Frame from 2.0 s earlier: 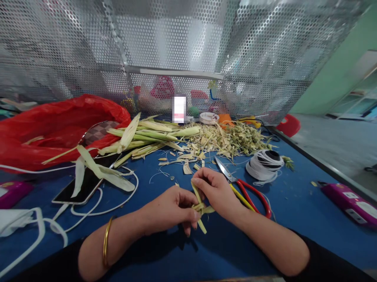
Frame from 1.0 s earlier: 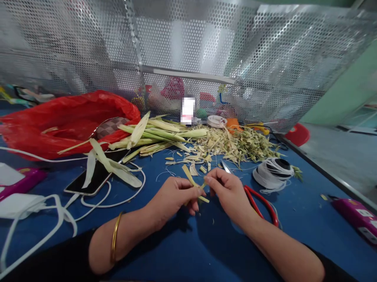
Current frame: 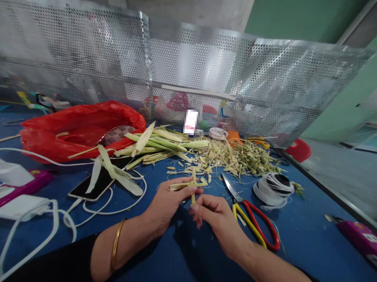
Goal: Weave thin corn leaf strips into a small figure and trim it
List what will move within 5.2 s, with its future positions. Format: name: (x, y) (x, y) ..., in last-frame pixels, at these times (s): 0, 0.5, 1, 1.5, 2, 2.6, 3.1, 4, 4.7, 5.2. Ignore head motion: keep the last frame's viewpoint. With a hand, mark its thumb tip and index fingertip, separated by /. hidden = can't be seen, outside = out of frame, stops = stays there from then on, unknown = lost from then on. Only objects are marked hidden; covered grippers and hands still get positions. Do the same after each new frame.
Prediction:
woven corn leaf strip figure: (194, 185) (191, 185) (196, 190) (193, 189) (197, 201) (201, 210) (200, 206) (198, 188) (194, 188) (193, 186)
left hand: (199, 186)/(198, 180) (200, 188)/(197, 182) (203, 195)/(198, 192) (199, 186)/(196, 190) (207, 206)/(204, 209) (210, 213)/(205, 225) (207, 199)/(202, 218) (206, 192)/(202, 187) (200, 191)/(195, 183) (199, 189)/(196, 184)
right hand: (191, 204)/(194, 216) (197, 199)/(202, 212) (201, 195)/(206, 209) (201, 193)/(206, 207) (203, 192)/(206, 201) (200, 196)/(206, 204) (205, 185)/(205, 193) (215, 187)/(214, 187) (193, 206)/(196, 225) (204, 192)/(203, 192)

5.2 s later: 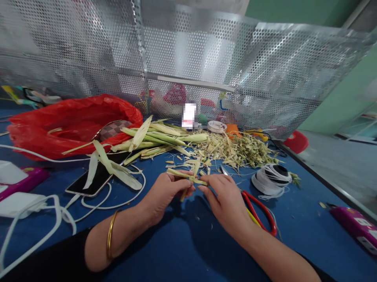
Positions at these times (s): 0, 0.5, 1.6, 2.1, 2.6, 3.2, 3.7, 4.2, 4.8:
woven corn leaf strip figure: (191, 179) (196, 183) (195, 194) (200, 208) (195, 187) (199, 211) (198, 187) (196, 184) (199, 188)
left hand: (198, 181)/(195, 176) (204, 184)/(199, 187) (203, 193)/(200, 196) (204, 206)/(196, 217) (199, 174)/(201, 189) (206, 204)/(198, 219) (200, 189)/(204, 194) (203, 187)/(205, 189) (201, 189)/(202, 192)
right hand: (203, 184)/(202, 184) (203, 197)/(208, 212) (203, 182)/(205, 191) (199, 188)/(203, 196) (207, 174)/(204, 181) (201, 185)/(204, 191) (204, 192)/(199, 195) (195, 202)/(185, 199) (203, 186)/(205, 194)

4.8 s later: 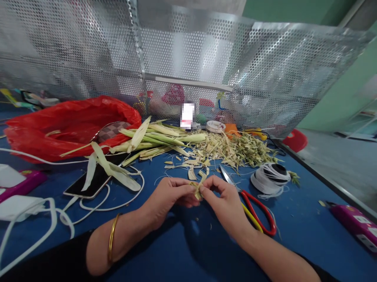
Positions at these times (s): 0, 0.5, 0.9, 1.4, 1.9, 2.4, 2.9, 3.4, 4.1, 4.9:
left hand: (199, 189)/(201, 193) (201, 188)/(200, 189) (195, 185)/(194, 186) (200, 196)/(197, 195) (197, 202)/(196, 197) (193, 197)/(199, 194) (193, 190)/(193, 190) (194, 188)/(193, 189) (202, 189)/(198, 187) (201, 193)/(200, 192)
right hand: (201, 186)/(204, 194) (200, 186)/(202, 193) (203, 187)/(195, 177) (205, 185)/(197, 187) (200, 191)/(195, 192) (204, 191)/(195, 191) (203, 191)/(195, 190) (203, 194)/(193, 193) (199, 190)/(202, 193) (197, 188)/(203, 194)

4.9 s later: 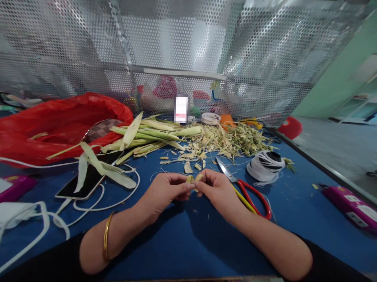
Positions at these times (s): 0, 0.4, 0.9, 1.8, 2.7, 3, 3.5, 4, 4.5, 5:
left hand: (196, 186)/(195, 185) (191, 176)/(188, 177) (193, 182)/(190, 180) (193, 183)/(186, 180) (191, 184)/(188, 182) (192, 181)/(186, 180) (193, 186)/(190, 184) (193, 184)/(188, 180) (192, 187)/(190, 181) (194, 185)/(192, 183)
right hand: (192, 181)/(198, 187) (195, 179)/(194, 178) (195, 179)/(194, 179) (195, 180)/(196, 185) (195, 181)/(191, 185) (195, 180)/(188, 181) (192, 184)/(193, 180) stops

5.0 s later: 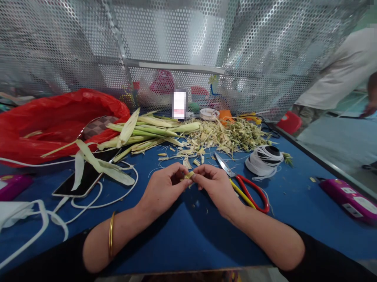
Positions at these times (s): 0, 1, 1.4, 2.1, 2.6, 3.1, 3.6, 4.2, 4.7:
left hand: (192, 180)/(190, 179) (190, 172)/(186, 173) (191, 175)/(185, 175) (191, 171)/(187, 178) (189, 173)/(188, 179) (186, 168)/(183, 174) (186, 170)/(185, 177) (182, 168)/(181, 174) (190, 170)/(188, 172)
right hand: (191, 176)/(192, 178) (191, 176)/(192, 171) (190, 178)/(190, 172) (189, 180)/(191, 177) (188, 181)/(193, 176) (193, 171)/(196, 169) (189, 175)/(190, 176) (189, 175)/(192, 180) (192, 172)/(193, 177)

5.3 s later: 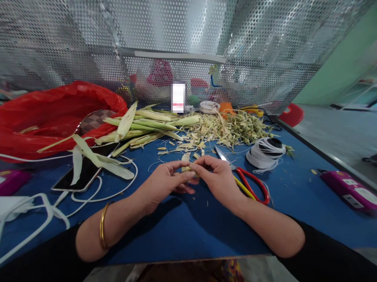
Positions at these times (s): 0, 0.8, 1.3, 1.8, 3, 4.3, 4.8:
woven corn leaf strip figure: (187, 169) (192, 179) (183, 161) (187, 163) (189, 166) (187, 162) (189, 162)
left hand: (198, 174)/(196, 169) (198, 182)/(197, 188) (191, 161)/(188, 169) (193, 167)/(190, 166) (189, 163)/(193, 165) (181, 159)/(187, 163) (181, 158)/(191, 166)
right hand: (192, 165)/(192, 171) (190, 170)/(193, 179) (187, 173)/(190, 178) (193, 172)/(194, 178) (190, 168)/(194, 170) (193, 170)/(186, 172) (190, 181)/(186, 175)

